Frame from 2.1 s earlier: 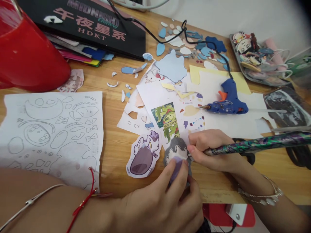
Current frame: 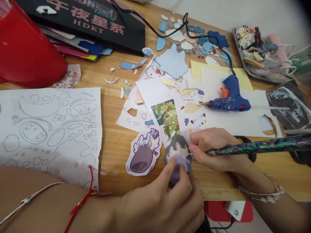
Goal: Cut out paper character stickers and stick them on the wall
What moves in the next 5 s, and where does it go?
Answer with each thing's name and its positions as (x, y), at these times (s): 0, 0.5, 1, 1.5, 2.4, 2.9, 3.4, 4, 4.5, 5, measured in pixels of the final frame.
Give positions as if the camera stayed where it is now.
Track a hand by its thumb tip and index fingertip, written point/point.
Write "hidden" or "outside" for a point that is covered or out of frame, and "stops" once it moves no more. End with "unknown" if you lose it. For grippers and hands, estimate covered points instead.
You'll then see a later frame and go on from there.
green and purple patterned pen: (253, 147) (253, 147) (258, 136) (269, 114) (262, 125) (269, 143) (261, 142) (263, 145) (263, 142) (261, 143)
left hand: (192, 209)/(198, 192) (192, 209)/(198, 193) (192, 210)/(198, 193) (193, 210)/(199, 197) (194, 212)/(200, 192) (191, 216)/(198, 192) (193, 214)/(198, 190) stops
right hand: (191, 142)/(215, 153) (191, 143)/(215, 153) (195, 136)/(217, 148) (207, 116)/(222, 128) (197, 141)/(213, 146) (187, 148)/(211, 156) (186, 149)/(210, 158) (186, 150)/(209, 159) stops

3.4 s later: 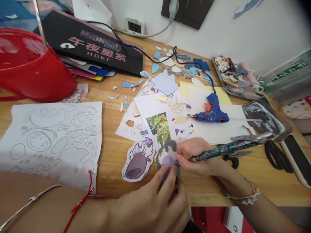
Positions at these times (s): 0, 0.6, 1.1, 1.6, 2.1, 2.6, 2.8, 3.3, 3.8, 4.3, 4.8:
green and purple patterned pen: (229, 148) (232, 150) (231, 148) (230, 148) (235, 151) (231, 147) stops

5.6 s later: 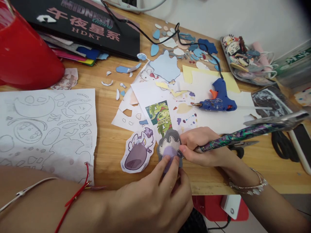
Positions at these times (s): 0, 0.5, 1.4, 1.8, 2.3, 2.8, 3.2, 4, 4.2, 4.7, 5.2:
green and purple patterned pen: (243, 134) (243, 134) (243, 122) (240, 129) (241, 133) (242, 135) (243, 139) (241, 139) (240, 139) (239, 140) (238, 143)
right hand: (180, 147)/(200, 151) (180, 147)/(201, 153) (183, 141)/(198, 139) (179, 144)/(202, 150) (179, 145)/(200, 151) (178, 146)/(200, 153) (178, 146)/(198, 154) (180, 144)/(199, 151) (180, 144)/(198, 151) (180, 145)/(201, 154) (178, 144)/(198, 153)

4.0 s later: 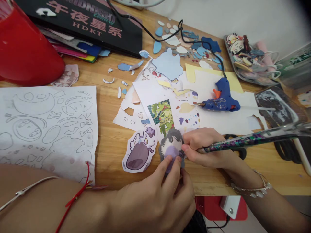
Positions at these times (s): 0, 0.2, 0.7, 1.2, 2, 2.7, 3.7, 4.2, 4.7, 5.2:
green and purple patterned pen: (247, 140) (246, 141) (245, 142) (244, 144) (243, 145) (242, 145) (259, 141) (217, 171) (264, 171) (261, 159)
left hand: (187, 207)/(192, 185) (187, 208)/(192, 187) (188, 206)/(192, 186) (187, 207)/(192, 186) (187, 207)/(192, 187) (188, 207)/(193, 187) (182, 211)/(188, 186) stops
right hand: (182, 144)/(202, 151) (182, 144)/(202, 152) (182, 146)/(204, 155) (181, 144)/(201, 154) (181, 144)/(202, 155) (181, 143)/(202, 153) (210, 151)/(203, 147) (187, 151)/(202, 164) (212, 152)/(234, 156) (310, 129)/(272, 143)

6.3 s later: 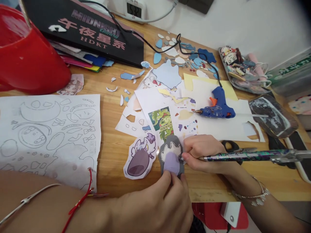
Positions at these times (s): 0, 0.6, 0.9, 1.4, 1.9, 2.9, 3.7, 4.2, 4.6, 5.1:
green and purple patterned pen: (248, 156) (246, 158) (245, 158) (244, 158) (243, 154) (239, 137) (243, 148) (241, 151) (239, 149) (235, 135)
right hand: (182, 153)/(202, 163) (182, 153)/(205, 162) (182, 153)/(204, 162) (183, 152)/(202, 161) (184, 153)/(204, 162) (183, 155)/(198, 156) (182, 152)/(203, 161) (180, 152)/(202, 162) (182, 150)/(202, 162) (185, 150)/(205, 156)

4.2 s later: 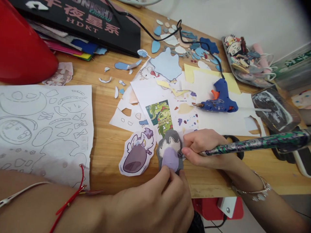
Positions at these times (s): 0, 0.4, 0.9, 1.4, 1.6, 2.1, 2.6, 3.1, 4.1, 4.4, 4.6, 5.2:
green and purple patterned pen: (245, 146) (244, 144) (240, 129) (240, 128) (243, 138) (246, 144) (245, 146) (244, 147) (243, 145) (242, 146) (242, 147) (239, 124)
right hand: (180, 147)/(202, 158) (181, 146)/(203, 157) (185, 146)/(206, 151) (182, 153)/(197, 153) (181, 149)/(198, 156) (181, 146)/(202, 157) (180, 147)/(201, 159) (181, 146)/(201, 158) (181, 145)/(199, 157) (182, 145)/(199, 158) (180, 146)/(199, 159) (186, 145)/(206, 150)

